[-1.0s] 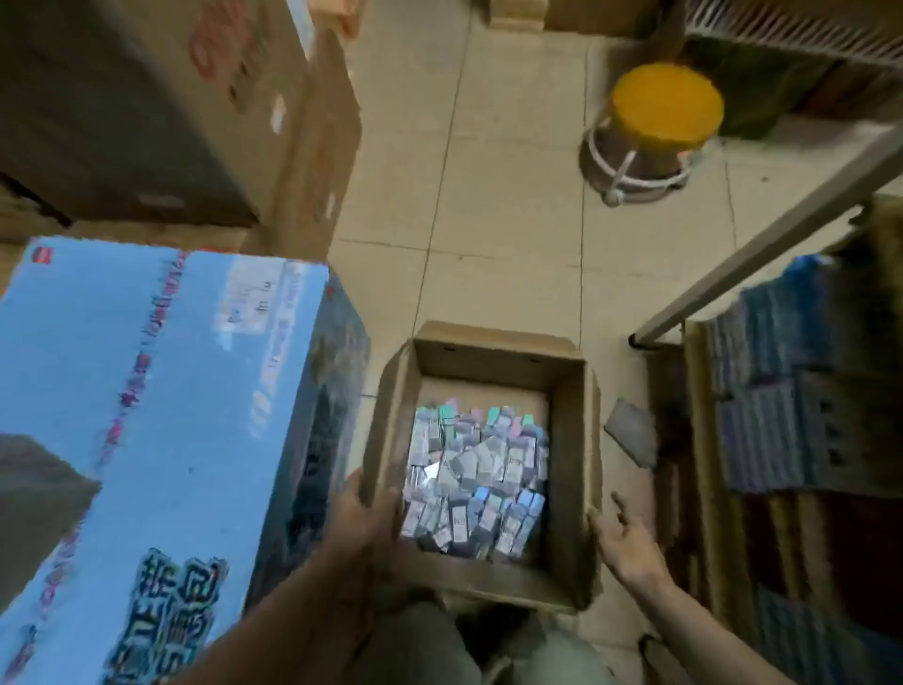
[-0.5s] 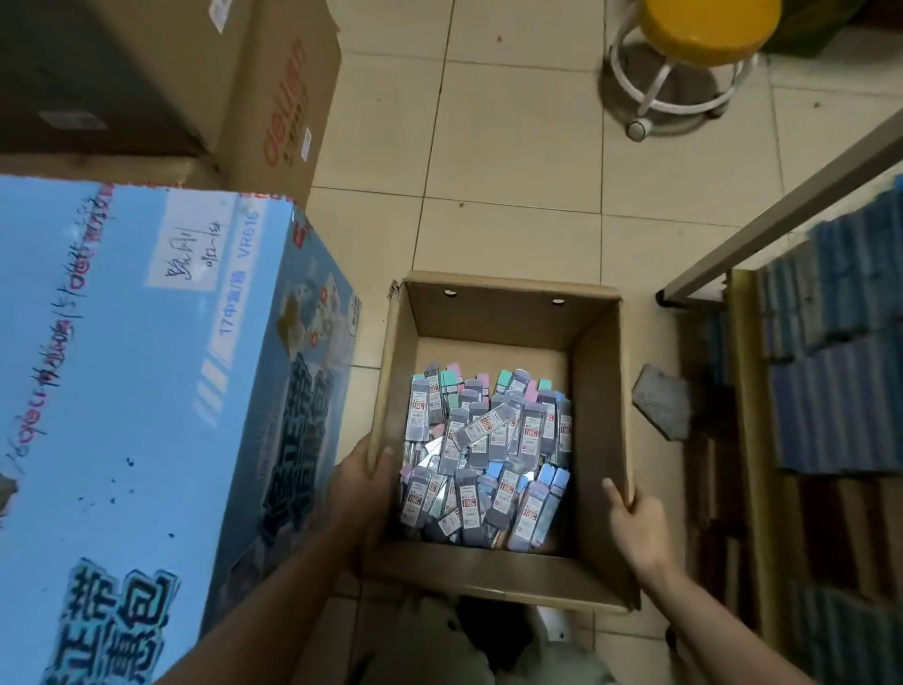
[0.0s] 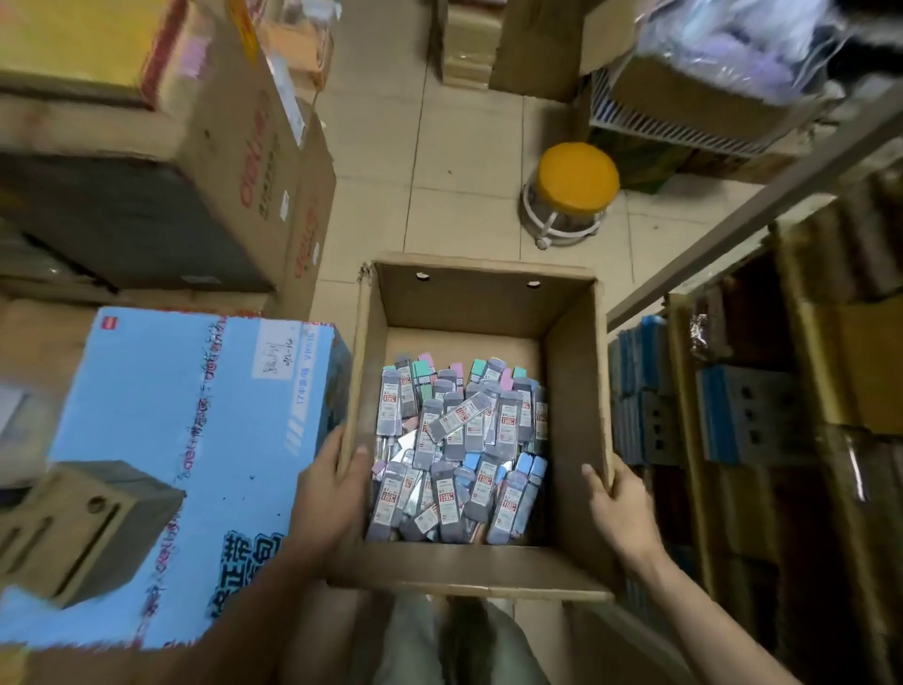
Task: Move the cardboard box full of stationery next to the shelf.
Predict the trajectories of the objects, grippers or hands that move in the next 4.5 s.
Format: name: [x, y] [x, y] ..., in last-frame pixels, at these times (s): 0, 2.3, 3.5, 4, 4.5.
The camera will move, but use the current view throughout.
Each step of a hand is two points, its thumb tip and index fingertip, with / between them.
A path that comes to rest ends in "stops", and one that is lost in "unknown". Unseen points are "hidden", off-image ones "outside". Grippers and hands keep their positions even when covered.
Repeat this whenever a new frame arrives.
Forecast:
open cardboard box of stationery: [477, 431] outside outside outside outside
right hand: [584, 467]/[588, 453] outside outside outside outside

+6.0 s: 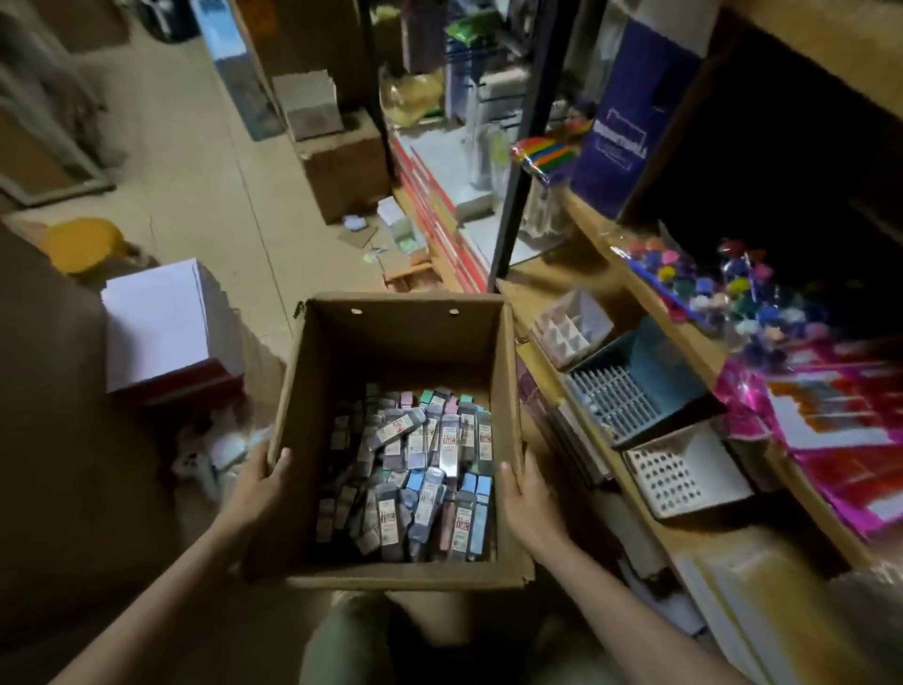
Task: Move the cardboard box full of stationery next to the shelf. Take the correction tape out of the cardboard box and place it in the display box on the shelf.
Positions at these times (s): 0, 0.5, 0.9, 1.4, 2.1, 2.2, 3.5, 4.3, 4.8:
open cardboard box of stationery: [399, 446] [432, 478] [445, 491] [459, 518] stops
slim blue case: hidden hidden hidden hidden [465, 524] [465, 524] [462, 524] [462, 513] [485, 501]
dark labeled cases with gray caps: hidden hidden hidden hidden [447, 536] [449, 532] [434, 519] [442, 526] [445, 512]
left hand: [290, 448]/[288, 438] [366, 477]/[363, 467] [387, 495]/[382, 487] [406, 525]/[400, 516] [458, 538]/[450, 526] [456, 536]/[450, 526] [438, 516]/[434, 506] [445, 522]/[443, 512] [447, 503]/[445, 495]
right hand: [504, 463]/[526, 439] [497, 488]/[512, 475] [499, 497]/[506, 486] [516, 516]/[522, 503] [469, 516]/[475, 498] [468, 523]/[479, 505] [463, 522]/[463, 503] [465, 501]/[466, 496] [490, 491]/[489, 483]

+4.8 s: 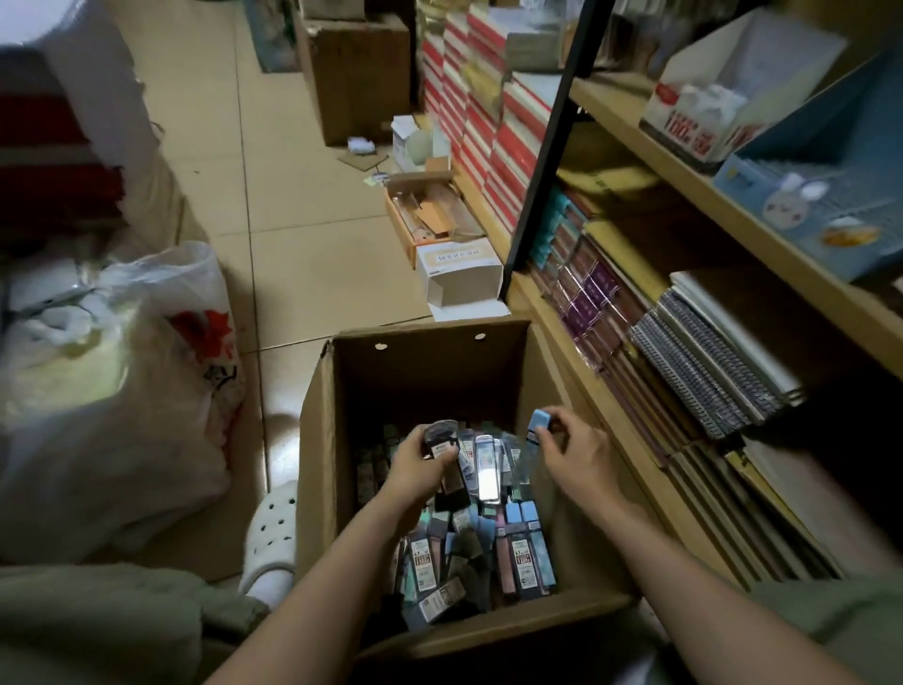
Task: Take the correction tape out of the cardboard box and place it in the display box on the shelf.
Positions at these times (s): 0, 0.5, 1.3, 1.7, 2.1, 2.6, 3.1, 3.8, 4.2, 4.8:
slim blue case: [531, 445] [547, 355] outside [873, 111] [846, 123] [856, 110] stops
dark labeled cases with gray caps: [447, 463] [499, 349] [661, 188] [663, 194] [675, 199] [665, 179] [661, 140] outside [764, 28] [744, 55]
left hand: [453, 447]/[451, 431] [515, 335]/[525, 318] [681, 162]/[696, 136] [683, 166]/[696, 146] [695, 170]/[708, 149] [680, 151]/[694, 127] [682, 105]/[708, 68] [733, 63]/[675, 33] [741, 83]/[683, 40] [739, 85]/[686, 41]
right hand: [540, 428]/[538, 415] [562, 329]/[562, 315] outside outside [898, 69]/outside [853, 72]/[884, 20] [711, 85]/[695, 93] outside outside [755, 16]/[769, 18]

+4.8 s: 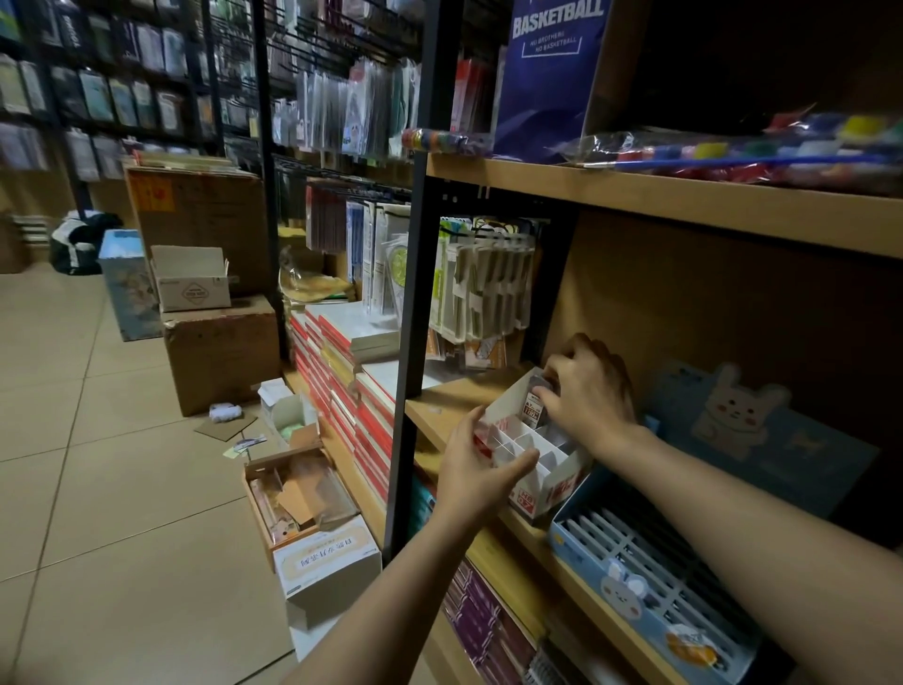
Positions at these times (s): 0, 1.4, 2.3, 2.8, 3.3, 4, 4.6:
dark labeled cases with gray caps: hidden outside outside outside outside outside [449, 678]
left hand: [537, 453]/[485, 400] outside outside outside outside outside outside/[471, 642]
right hand: [534, 379]/[546, 377] outside outside outside outside outside [535, 638]/[529, 623]

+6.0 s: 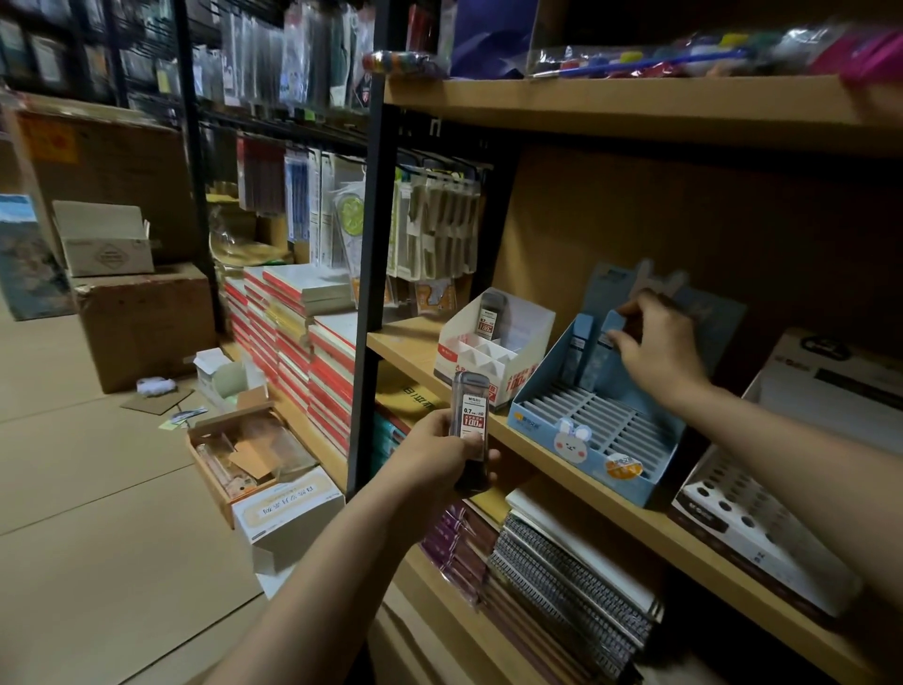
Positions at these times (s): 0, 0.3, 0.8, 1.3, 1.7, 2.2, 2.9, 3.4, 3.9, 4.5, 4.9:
dark labeled cases with gray caps: [473, 428] [472, 431] [462, 413] [466, 384] [510, 289] [495, 301] [490, 316] [490, 325] stops
left hand: [481, 437]/[480, 413] [479, 441]/[476, 414] [466, 429]/[467, 394] [464, 395]/[471, 367] [468, 324]/[437, 302] [496, 338]/[450, 315] [496, 340]/[447, 314] [377, 557]/[380, 551] outside outside outside
right hand: [610, 333]/[619, 316] [605, 338]/[612, 322] [518, 354]/[510, 339] [479, 359]/[472, 345] [516, 265]/[517, 251] [497, 278]/[497, 269] [497, 307]/[492, 291] [427, 476]/[419, 454] outside outside outside

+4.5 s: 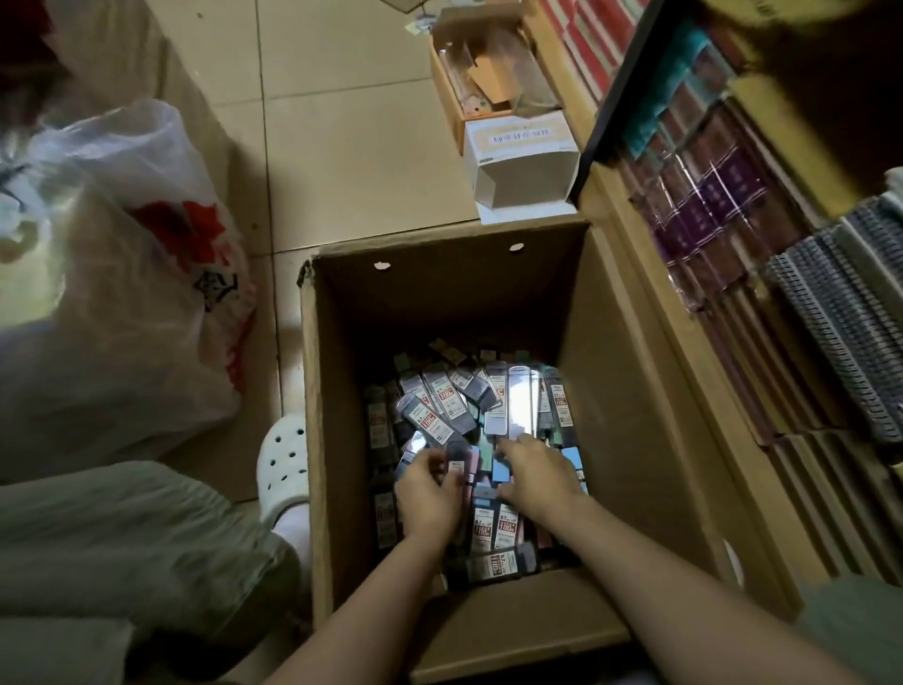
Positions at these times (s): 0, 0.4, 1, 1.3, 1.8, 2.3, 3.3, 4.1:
dark labeled case with gray cap: [456, 469] [429, 461] [429, 471] [439, 458] [435, 469] [452, 446] [520, 346] outside
slim pink case: [471, 473] [471, 473] [465, 496] [462, 520] [472, 500] [469, 451] [542, 360] hidden
slim blue case: hidden [475, 490] [475, 490] [475, 490] [475, 490] [510, 461] [608, 382] hidden
left hand: [451, 468]/[449, 454] [426, 453]/[426, 444] [440, 477]/[429, 452] [431, 471]/[435, 436] [435, 473]/[431, 452] [474, 453]/[451, 420] [543, 369]/[526, 349] outside
right hand: [496, 482]/[497, 444] [507, 486]/[506, 475] [462, 482]/[471, 450] [469, 498]/[483, 461] [471, 497]/[482, 460] [484, 443]/[487, 412] [599, 342]/[608, 319] unknown

